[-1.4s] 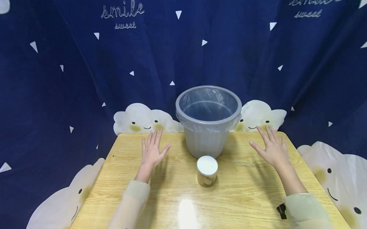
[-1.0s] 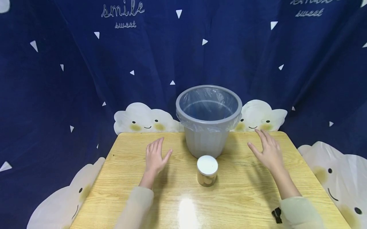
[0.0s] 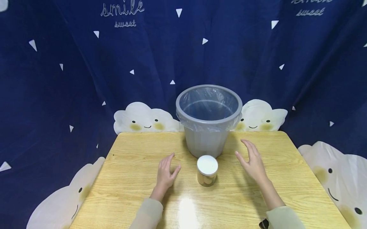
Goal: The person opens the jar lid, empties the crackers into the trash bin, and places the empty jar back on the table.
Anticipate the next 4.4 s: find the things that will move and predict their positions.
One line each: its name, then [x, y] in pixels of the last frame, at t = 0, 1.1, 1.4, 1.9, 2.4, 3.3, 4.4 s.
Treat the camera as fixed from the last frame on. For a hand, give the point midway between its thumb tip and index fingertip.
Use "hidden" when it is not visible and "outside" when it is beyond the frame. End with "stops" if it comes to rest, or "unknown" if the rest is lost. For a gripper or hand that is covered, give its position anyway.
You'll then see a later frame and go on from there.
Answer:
left hand: [179, 159] [191, 169] [194, 169] [199, 170] [201, 170] [205, 169] [206, 169]
right hand: [240, 146] [226, 153] [224, 154] [220, 155] [216, 157] [211, 161] [207, 166]

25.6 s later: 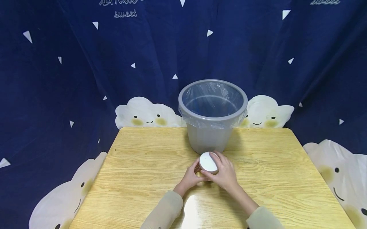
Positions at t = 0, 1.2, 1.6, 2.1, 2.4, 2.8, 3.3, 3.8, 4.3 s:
round white jar lid: [210, 162] [210, 162] [210, 162] [210, 160] [211, 159] [215, 158] [221, 157] [228, 155] [235, 154]
right hand: [207, 162] [208, 163] [209, 163] [209, 161] [211, 160] [214, 159] [220, 158] [227, 157] [234, 156]

